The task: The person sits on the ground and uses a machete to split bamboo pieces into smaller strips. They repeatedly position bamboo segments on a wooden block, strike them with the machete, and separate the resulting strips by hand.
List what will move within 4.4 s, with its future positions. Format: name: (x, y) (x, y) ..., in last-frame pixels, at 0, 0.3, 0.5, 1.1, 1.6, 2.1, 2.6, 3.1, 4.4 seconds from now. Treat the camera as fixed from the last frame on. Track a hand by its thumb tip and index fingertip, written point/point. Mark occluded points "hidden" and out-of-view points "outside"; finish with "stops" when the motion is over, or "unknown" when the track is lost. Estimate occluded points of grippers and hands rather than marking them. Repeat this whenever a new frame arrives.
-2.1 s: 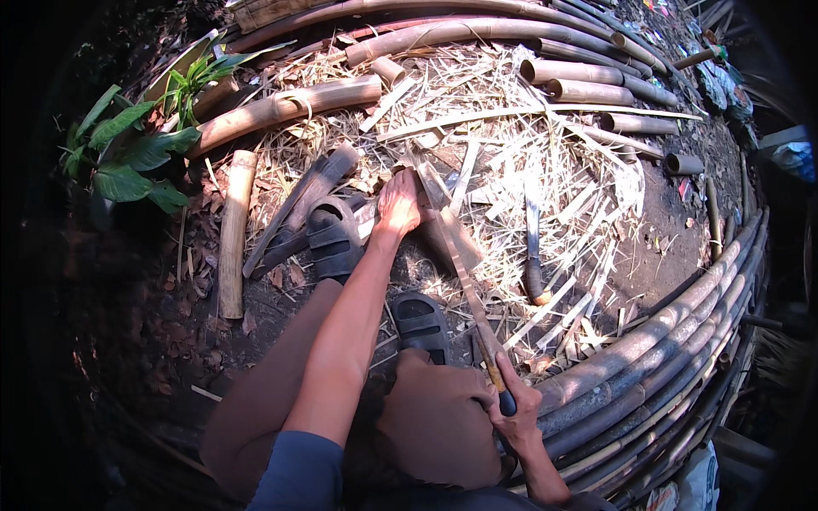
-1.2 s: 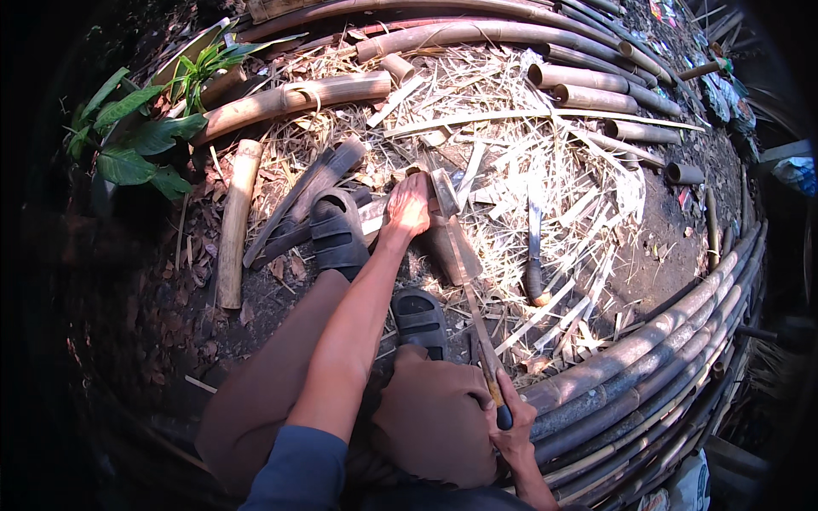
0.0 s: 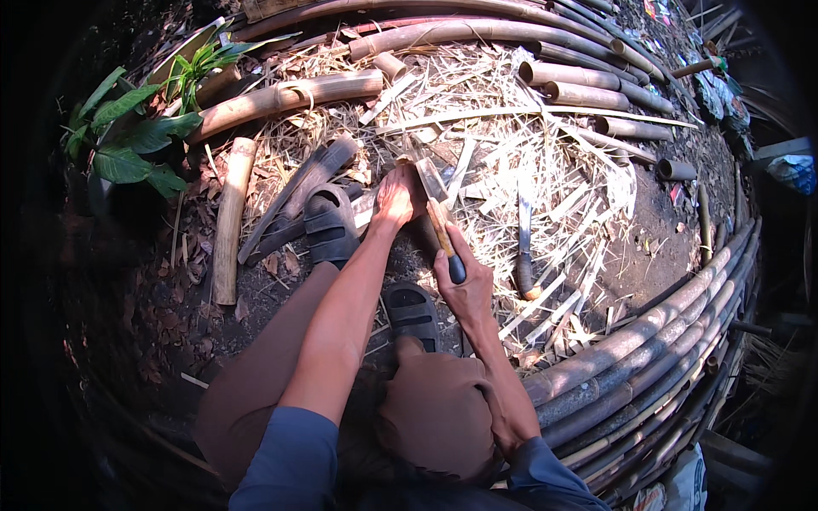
hand saw with orange and black handle: (435, 215) (448, 241) (442, 221) (469, 283) (467, 282) (464, 272) (457, 258) (445, 232) (467, 288)
short thick brown bamboo tube: (424, 212) (432, 219) (430, 215) (439, 221) (437, 222) (436, 219) (434, 222) (428, 220) (439, 224)
right hand: (442, 267)/(453, 235) (461, 308)/(472, 276) (447, 268)/(459, 239) (481, 360)/(494, 330) (480, 363)/(492, 333) (475, 344)/(487, 313) (468, 331)/(481, 300) (457, 303)/(468, 272) (479, 366)/(494, 335)

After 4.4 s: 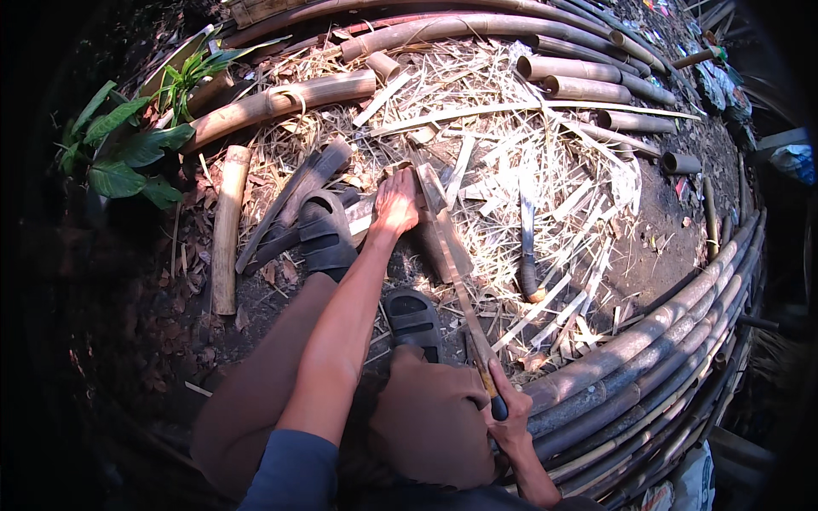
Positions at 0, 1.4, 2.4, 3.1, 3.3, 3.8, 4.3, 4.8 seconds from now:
hand saw with orange and black handle: (461, 294) (460, 287) (451, 265) (425, 203) (458, 288) (458, 272) (447, 261) (438, 247)
short thick brown bamboo tube: (432, 226) (432, 224) (427, 222) (417, 206) (427, 220) (430, 218) (422, 220) (421, 221)
left hand: (405, 203)/(407, 171) (404, 204)/(406, 175) (401, 199)/(400, 172) (421, 195)/(410, 169) (399, 195)/(397, 165) stops
right hand: (477, 374)/(492, 342) (480, 372)/(490, 342) (470, 348)/(482, 315) (429, 248)/(443, 221) (477, 373)/(489, 342) (475, 363)/(484, 333) (467, 348)/(475, 315) (457, 323)/(466, 290)

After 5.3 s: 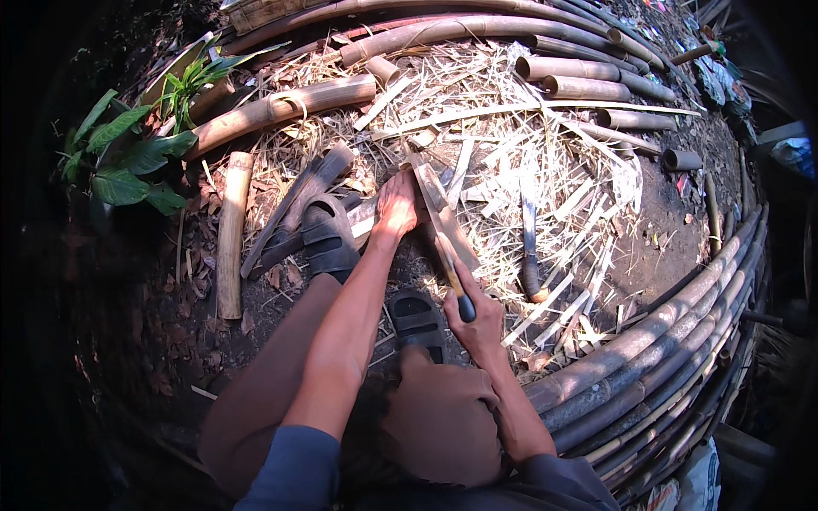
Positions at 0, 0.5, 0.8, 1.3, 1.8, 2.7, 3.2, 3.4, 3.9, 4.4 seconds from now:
hand saw with orange and black handle: (438, 233) (430, 211) (467, 287) (465, 292) (417, 220) (448, 232) (448, 216) (449, 222) (448, 235) (457, 249)
short thick brown bamboo tube: (427, 222) (422, 211) (440, 225) (436, 227) (407, 213) (426, 221) stops
left hand: (410, 200)/(410, 172) (418, 196)/(411, 171) (414, 206)/(410, 172) (412, 205)/(412, 183) (391, 189)/(391, 167) (428, 203)/(406, 166) (421, 206)/(415, 169) (420, 203)/(413, 170) (416, 206)/(409, 175) (425, 208)/(414, 175)
right hand: (452, 296)/(463, 265) (438, 262)/(450, 232) (487, 380)/(497, 351) (484, 372)/(496, 341) (427, 275)/(439, 244) (469, 297)/(479, 265) (461, 272)/(471, 240) (462, 283)/(472, 253) (464, 300)/(476, 265) (474, 321)/(485, 289)

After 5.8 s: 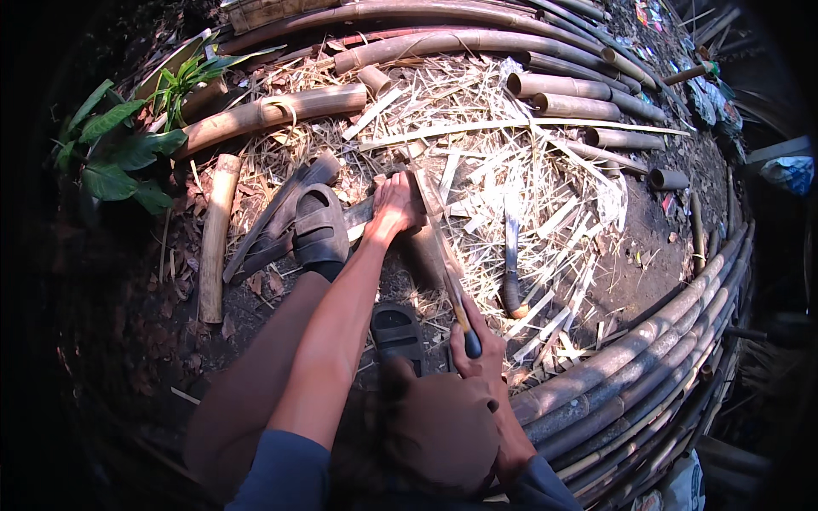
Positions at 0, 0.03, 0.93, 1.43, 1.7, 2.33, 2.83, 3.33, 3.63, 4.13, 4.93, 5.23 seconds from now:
hand saw with orange and black handle: (444, 258) (458, 277) (421, 230) (434, 242) (435, 231) (433, 201) (422, 212) (434, 220) (434, 236) (432, 225) (451, 284) (429, 205)
short thick brown bamboo tube: (421, 231) (426, 228) (405, 227) (416, 226) (419, 226) (419, 217) (411, 224) (420, 226) (416, 224) (419, 224) (421, 225) (418, 215)
right hand: (451, 322)/(466, 289) (459, 341)/(474, 308) (443, 291)/(459, 259) (436, 306)/(450, 273) (440, 293)/(456, 262) (435, 256)/(450, 226) (430, 270)/(445, 243) (437, 282)/(450, 254) (452, 305)/(467, 273) (443, 294)/(458, 262) (460, 359)/(475, 329) (431, 261)/(446, 232)

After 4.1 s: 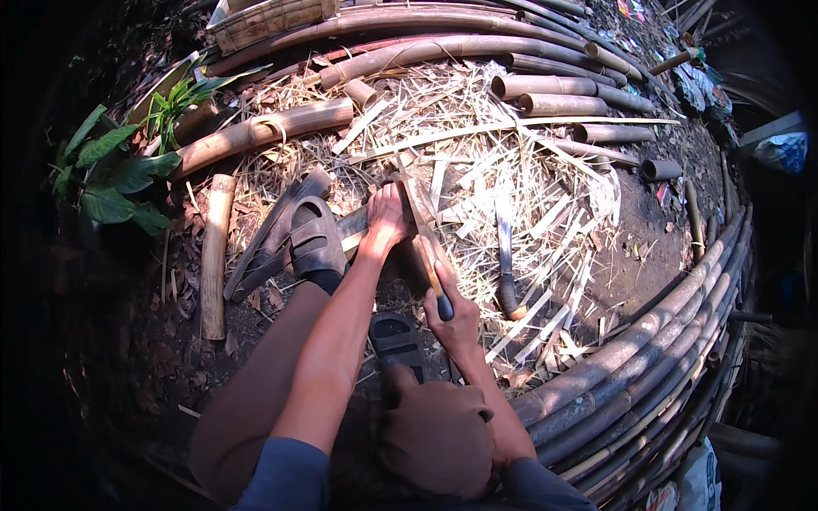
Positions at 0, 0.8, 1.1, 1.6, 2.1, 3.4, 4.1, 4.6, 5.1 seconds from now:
hand saw with orange and black handle: (421, 238) (443, 295) (416, 218) (422, 225) (413, 229) (419, 218) (446, 281) (410, 203) (421, 212)
short thick brown bamboo tube: (410, 238) (412, 238) (409, 229) (413, 235) (404, 236) (414, 228) (418, 234) (403, 222) (419, 229)
right hand: (436, 303)/(448, 271) (456, 366)/(469, 336) (422, 272)/(435, 243) (429, 282)/(441, 253) (423, 291)/(435, 261) (428, 276)/(441, 247) (460, 354)/(470, 324) (409, 243)/(428, 212) (744, 364)/(763, 367)

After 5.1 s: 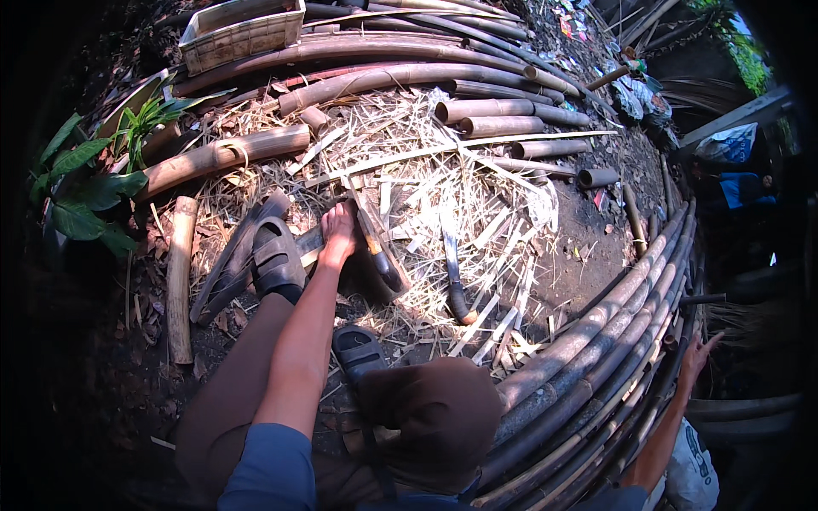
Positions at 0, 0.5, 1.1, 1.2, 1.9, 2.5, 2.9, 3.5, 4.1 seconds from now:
hand saw with orange and black handle: (368, 231) (368, 231) (348, 229) (363, 226) (359, 211) (348, 217) (370, 265) (354, 215) (352, 215)
short thick brown bamboo tube: (368, 249) (375, 251) (347, 249) (359, 246) (353, 239) (352, 233) (362, 249) (359, 234) (356, 231)
left hand: (348, 243)/(342, 208) (348, 245)/(341, 207) (350, 237)/(335, 209) (358, 238)/(343, 208) (352, 231)/(348, 226) (345, 229)/(338, 211) (356, 230)/(342, 210) (354, 219)/(345, 210) (349, 215)/(341, 203)
right hand: (697, 333)/(719, 332) (712, 298)/(715, 293) (362, 279)/(391, 245) (363, 270)/(387, 243) (369, 264)/(383, 238) (354, 255)/(370, 227) (393, 338)/(406, 302) (362, 271)/(377, 242) (363, 264)/(381, 234)

